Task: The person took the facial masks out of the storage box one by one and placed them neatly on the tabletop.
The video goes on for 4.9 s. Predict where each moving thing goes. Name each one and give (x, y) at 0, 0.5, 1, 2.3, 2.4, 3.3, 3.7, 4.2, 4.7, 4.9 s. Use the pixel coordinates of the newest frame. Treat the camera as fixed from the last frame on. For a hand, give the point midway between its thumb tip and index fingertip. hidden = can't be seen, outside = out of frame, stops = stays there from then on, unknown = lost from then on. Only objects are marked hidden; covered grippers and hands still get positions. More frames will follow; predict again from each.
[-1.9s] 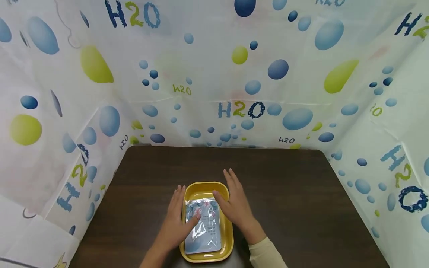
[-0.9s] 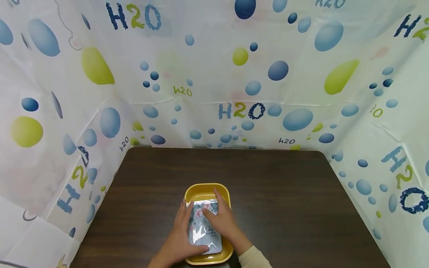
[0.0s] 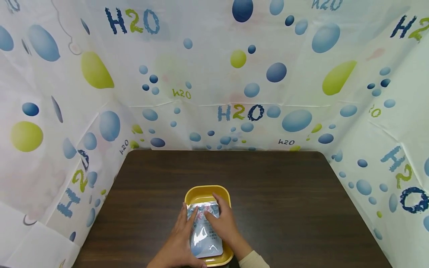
yellow plastic storage box: (208, 226) (207, 226) (208, 224) (211, 217) (211, 215) (211, 205) (211, 204) (211, 202) (211, 200) (211, 198)
blue floral facial mask packet: (205, 229) (205, 229) (206, 229) (206, 221) (206, 220) (221, 190) (232, 175) (243, 167) (249, 166) (250, 167)
blue floral facial mask packet: hidden hidden hidden hidden hidden (205, 212) (207, 208) (207, 207) (207, 203) (207, 202)
left hand: (197, 235) (197, 234) (197, 233) (198, 229) (198, 228) (197, 215) (197, 214) (198, 213) (198, 209) (198, 208)
right hand: (204, 202) (202, 205) (201, 208) (199, 216) (199, 216) (219, 183) (230, 168) (242, 160) (248, 159) (249, 161)

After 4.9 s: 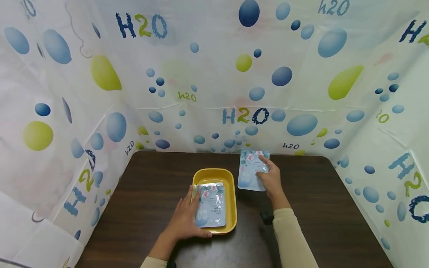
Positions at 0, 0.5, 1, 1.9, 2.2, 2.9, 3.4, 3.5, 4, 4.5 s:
yellow plastic storage box: (214, 201) (215, 197) (216, 193) stops
blue floral facial mask packet: (254, 170) (251, 180) (250, 183) stops
blue floral facial mask packet: (210, 205) (212, 201) (213, 197) stops
right hand: (253, 165) (250, 174) (249, 178) (240, 190) (242, 188) (245, 183) (251, 174) (252, 172) (243, 161) (235, 158)

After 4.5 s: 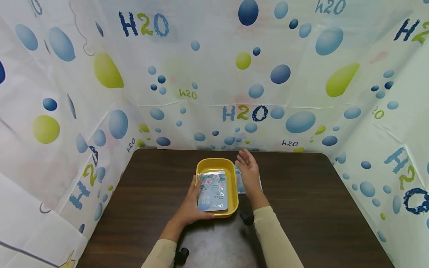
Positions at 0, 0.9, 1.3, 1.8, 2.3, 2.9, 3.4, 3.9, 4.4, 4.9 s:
right hand: (235, 154) (226, 159) (224, 163) (223, 164) (224, 164) (218, 169) (213, 173) (210, 174) (207, 178) (207, 178)

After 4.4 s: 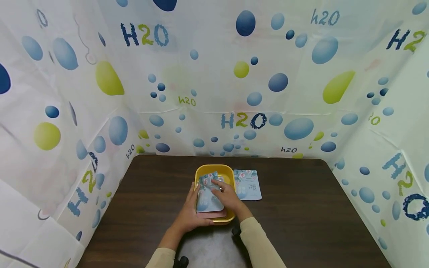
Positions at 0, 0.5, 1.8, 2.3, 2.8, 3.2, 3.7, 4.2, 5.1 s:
blue floral facial mask packet: (210, 192) (209, 192) (218, 174) (229, 164) (246, 160) (255, 161) (266, 171) (273, 182) (272, 187)
right hand: (206, 184) (206, 184) (219, 170) (231, 159) (248, 155) (258, 156) (268, 166) (274, 176) (274, 185)

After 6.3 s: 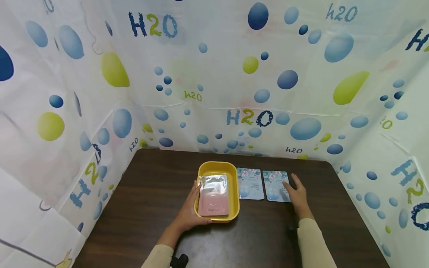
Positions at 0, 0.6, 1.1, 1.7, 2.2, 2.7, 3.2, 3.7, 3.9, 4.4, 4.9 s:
right hand: (283, 176) (289, 164) (282, 152) (252, 148) (231, 157) (229, 164) (226, 169) (226, 170) (221, 172) (216, 176) (214, 175)

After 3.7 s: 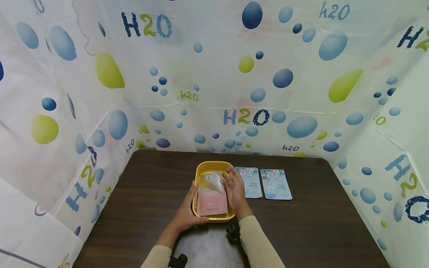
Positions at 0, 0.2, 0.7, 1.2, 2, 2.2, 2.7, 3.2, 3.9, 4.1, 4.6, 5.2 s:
pink and silver facial mask packet: (212, 194) (211, 194) (211, 190) (211, 190) (211, 188) (212, 186) (215, 181) (219, 176) (230, 167) (234, 164) (250, 159) (274, 157)
right hand: (223, 169) (218, 171) (214, 176) (212, 175) (209, 176) (211, 175) (216, 170) (221, 165) (233, 156) (237, 153) (254, 148) (279, 146)

